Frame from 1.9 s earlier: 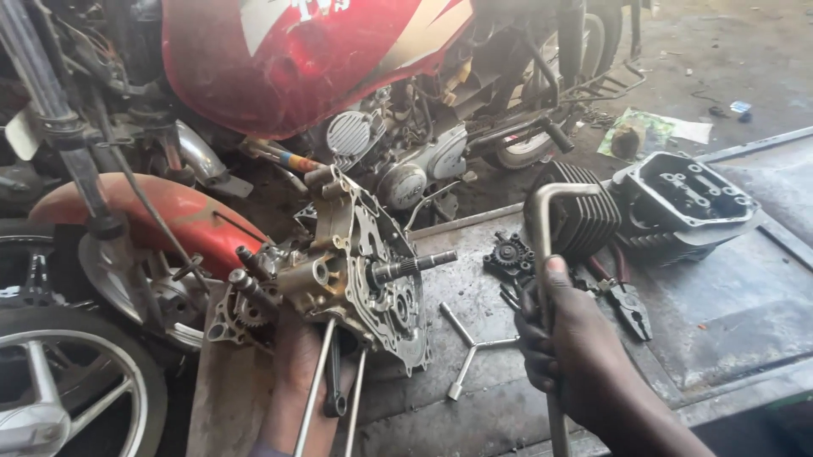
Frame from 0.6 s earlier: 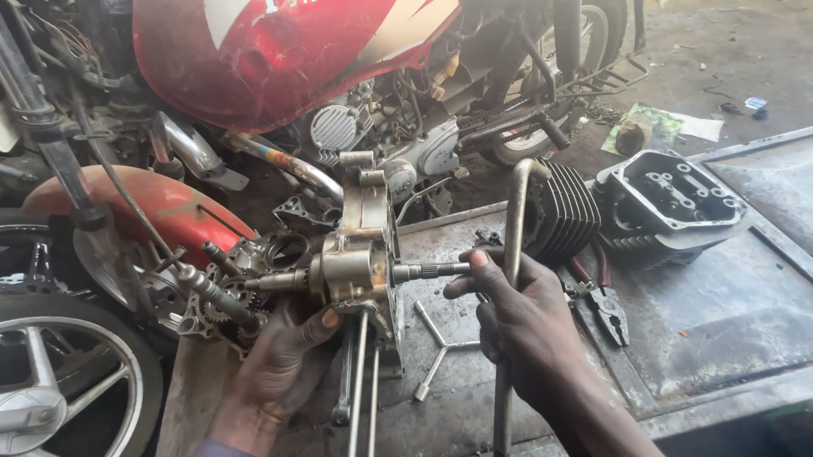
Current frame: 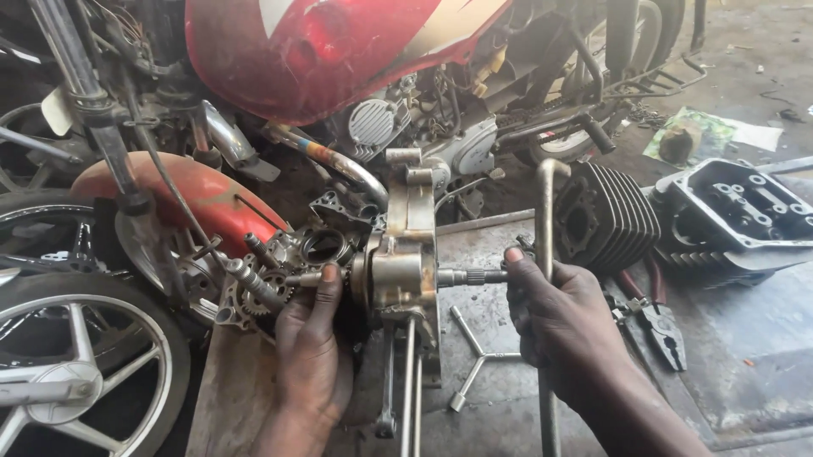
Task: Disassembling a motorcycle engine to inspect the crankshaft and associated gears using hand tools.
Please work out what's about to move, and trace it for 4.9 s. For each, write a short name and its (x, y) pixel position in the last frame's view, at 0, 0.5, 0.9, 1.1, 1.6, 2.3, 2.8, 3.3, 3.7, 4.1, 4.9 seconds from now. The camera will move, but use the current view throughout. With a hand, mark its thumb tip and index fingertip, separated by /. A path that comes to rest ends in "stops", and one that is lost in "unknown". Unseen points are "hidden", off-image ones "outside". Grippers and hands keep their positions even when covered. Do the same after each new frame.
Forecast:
L-shaped steel wrench: (545, 273) (544, 290) (543, 290) (542, 290) (541, 288) (537, 289) (542, 291) (541, 296) (539, 293) (542, 291) (547, 282)
left hand: (326, 271)/(337, 272) (337, 295)/(328, 251) (326, 274)/(339, 267) (327, 282)/(328, 256) (328, 274)/(336, 261) (324, 287)/(332, 250) (334, 286)/(328, 259) (334, 279)/(341, 260) (332, 283)/(327, 270) (321, 287)/(327, 257) (324, 274)/(364, 255)
right hand: (506, 248)/(523, 290) (507, 253)/(507, 285) (503, 251)/(499, 282) (501, 255)/(496, 278) (498, 258)/(499, 275) (487, 274)/(519, 297) (494, 272)/(509, 292) (507, 255)/(493, 287) (507, 257)/(496, 286) (511, 269)/(510, 279) (513, 257)/(516, 271)

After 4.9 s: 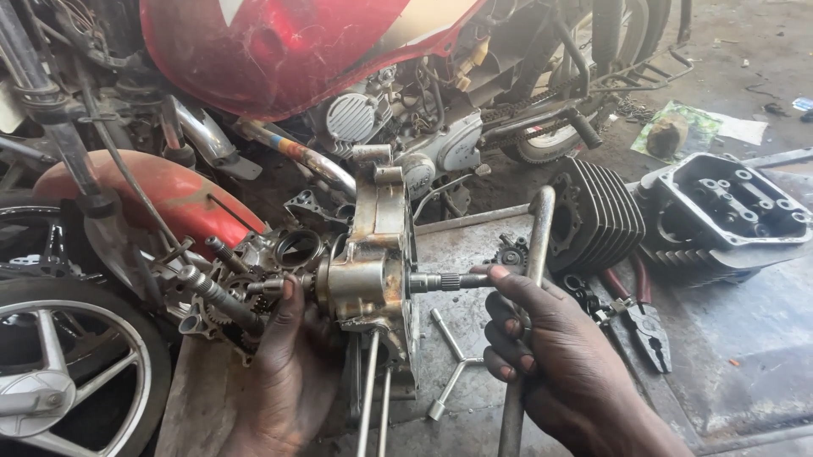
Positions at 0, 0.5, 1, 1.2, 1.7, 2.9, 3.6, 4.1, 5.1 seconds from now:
L-shaped steel wrench: (530, 292) (535, 310) (611, 293) (533, 311) (510, 320) (633, 306) (551, 305) (518, 297) (527, 311)
left hand: (288, 287)/(336, 263) (325, 263)/(364, 255) (328, 282)/(373, 277) (326, 276)/(384, 276) (325, 278)/(373, 275) (316, 276)/(359, 267) (316, 290)/(360, 267) (314, 285)/(351, 266) (321, 309)/(352, 272)
right hand: (493, 266)/(497, 280) (539, 278)/(495, 314) (582, 291)/(597, 226) (593, 306)/(591, 255) (541, 317)/(525, 325) (628, 305)/(602, 282) (548, 294)/(520, 257) (507, 291)/(486, 265) (507, 286)/(510, 303)

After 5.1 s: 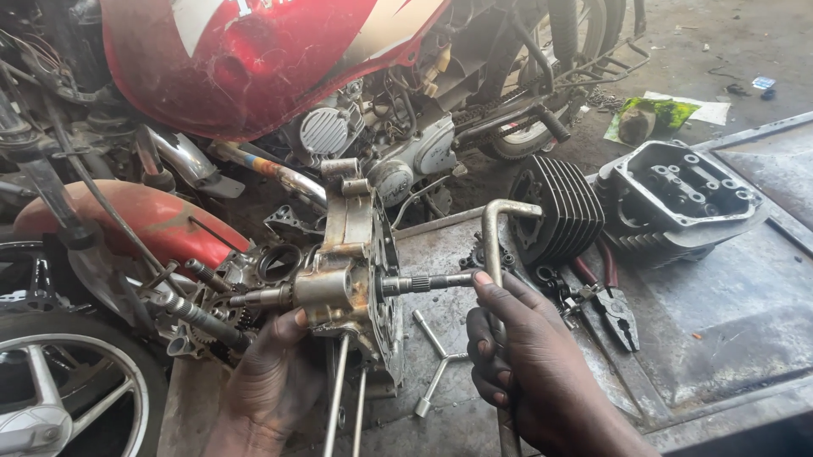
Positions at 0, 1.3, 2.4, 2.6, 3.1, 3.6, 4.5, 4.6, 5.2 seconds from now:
silver crankcase half with crankshaft and long studs: (349, 277) (347, 271) (347, 275) (355, 275) (351, 277) (337, 289) (319, 351) (296, 383) outside
L-shaped steel wrench: (494, 298) (500, 307) (489, 320) (488, 320) (484, 319) (464, 331) (433, 350) (405, 378) outside
left hand: (302, 314)/(331, 276) (258, 277)/(283, 258) (247, 293)/(262, 275) (246, 296)/(259, 280) (272, 291)/(315, 287) (265, 280)/(355, 274) (226, 328)/(298, 334) (200, 352)/(286, 352) outside
right hand: (474, 276)/(479, 293) (478, 274)/(463, 287) (462, 274)/(458, 292) (460, 275)/(440, 287) (462, 272)/(439, 288) (451, 259)/(415, 291) (422, 319)/(388, 332) (389, 362)/(360, 362) outside

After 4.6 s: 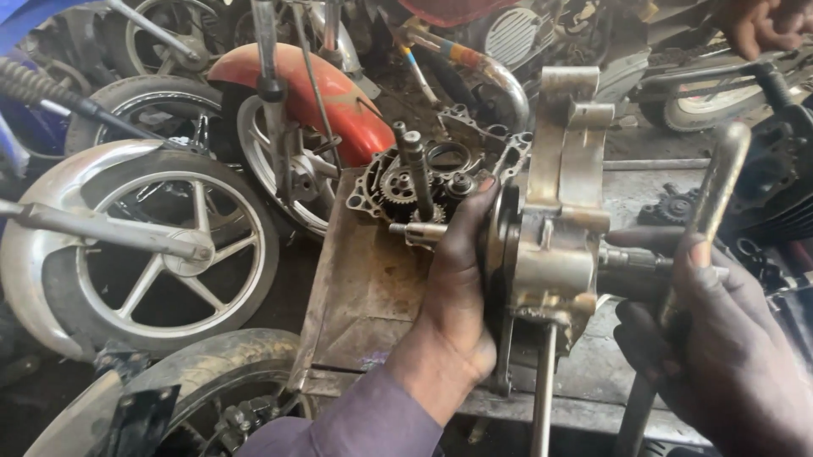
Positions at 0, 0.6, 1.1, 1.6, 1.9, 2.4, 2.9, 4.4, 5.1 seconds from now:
silver crankcase half with crankshaft and long studs: (554, 241) (427, 333) (329, 336) (268, 286) (286, 281) (285, 281) (287, 267) (299, 262) (536, 217)
L-shaped steel wrench: (686, 267) (617, 338) (475, 323) (444, 271) (430, 294) (440, 300) (448, 299) (588, 236) (726, 293)
left hand: (487, 181)/(551, 209) (351, 265)/(415, 296) (264, 324)/(279, 318) (201, 285)/(225, 259) (225, 283)/(250, 282) (222, 277)/(252, 272) (228, 263)/(258, 257) (337, 385)/(336, 371) (471, 208)/(472, 203)
right hand: (689, 243)/(605, 246) (591, 373)/(527, 308) (451, 340)/(409, 312) (455, 268)/(401, 286) (426, 295)/(394, 316) (440, 287)/(404, 327) (454, 282)/(405, 323) (595, 226)/(534, 221) (751, 261)/(670, 266)

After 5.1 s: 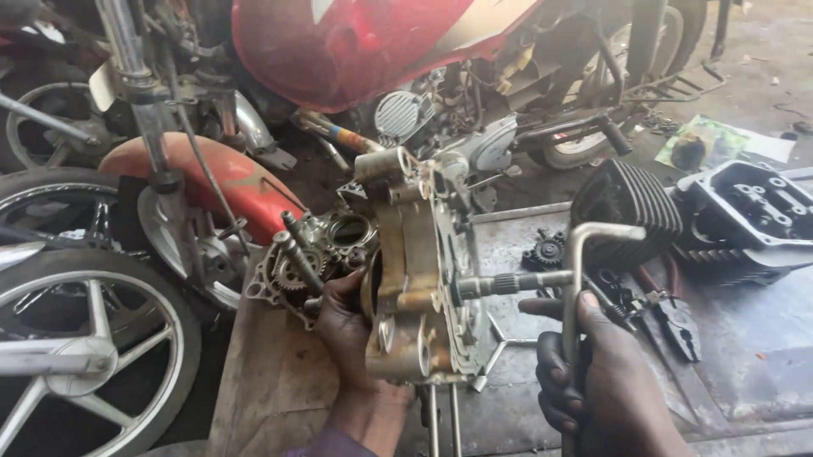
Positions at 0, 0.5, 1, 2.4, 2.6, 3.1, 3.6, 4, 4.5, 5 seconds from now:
silver crankcase half with crankshaft and long studs: (419, 277) (422, 261) (404, 250) (403, 249) (400, 251) (403, 250) (415, 236) (417, 242) (404, 250) (409, 250)
L-shaped steel wrench: (572, 324) (570, 354) (602, 270) (724, 259) (624, 259) (704, 254) (642, 254) (655, 260) (567, 281) (616, 257)
left hand: (359, 277)/(359, 274) (361, 255)/(394, 261) (368, 239)/(386, 219) (360, 239)/(382, 230) (365, 251)/(375, 229) (363, 244)/(381, 224) (363, 229)/(397, 226) (370, 229)/(400, 214) (378, 225)/(402, 233) (374, 227)/(400, 235)
right hand: (583, 294)/(529, 306) (572, 316)/(528, 319) (602, 279)/(559, 321) (668, 274)/(665, 310) (637, 288)/(656, 289) (703, 221)/(648, 286) (718, 252)/(645, 308) (729, 259)/(652, 319) (571, 260)/(567, 343) (605, 239)/(569, 304)

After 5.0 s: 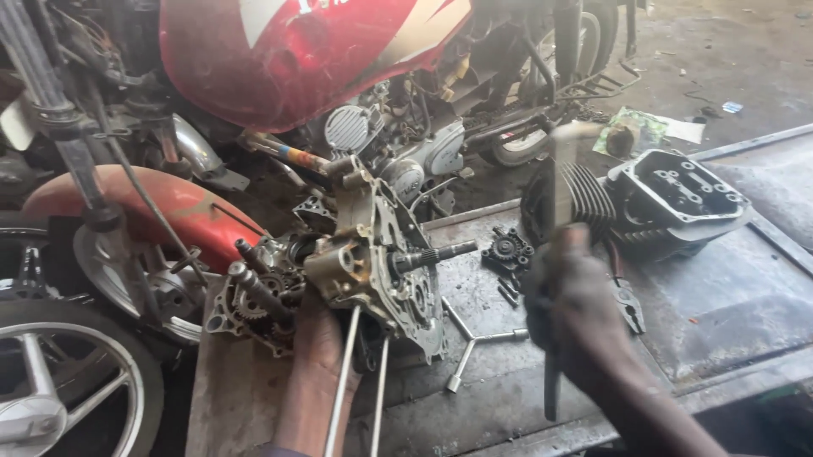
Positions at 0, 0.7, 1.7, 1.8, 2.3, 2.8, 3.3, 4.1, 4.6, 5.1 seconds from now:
silver crankcase half with crankshaft and long studs: (371, 263) (375, 271) (385, 260) (388, 259) (393, 254) (386, 255) (378, 258) (374, 256) (380, 255) (387, 252)
L-shaped steel wrench: (560, 248) (511, 286) (494, 298) (480, 306) (524, 307) (587, 280) (488, 341) (483, 346) (506, 335) (589, 293)
left hand: (334, 244)/(361, 248) (336, 247)/(364, 248) (336, 256)/(371, 249) (336, 260)/(371, 251) (329, 264)/(365, 255) (325, 262)/(361, 254) (326, 249)/(362, 243) (328, 256)/(362, 250) (332, 252)/(367, 249) (342, 252)/(374, 248)
right hand: (549, 231)/(525, 296) (515, 270)/(528, 338) (507, 296)/(499, 357) (464, 321)/(468, 354) (529, 305)/(512, 368) (589, 319)/(542, 376) (497, 348)/(503, 433) (492, 350)/(498, 423) (491, 347)/(495, 417) (595, 293)/(542, 290)

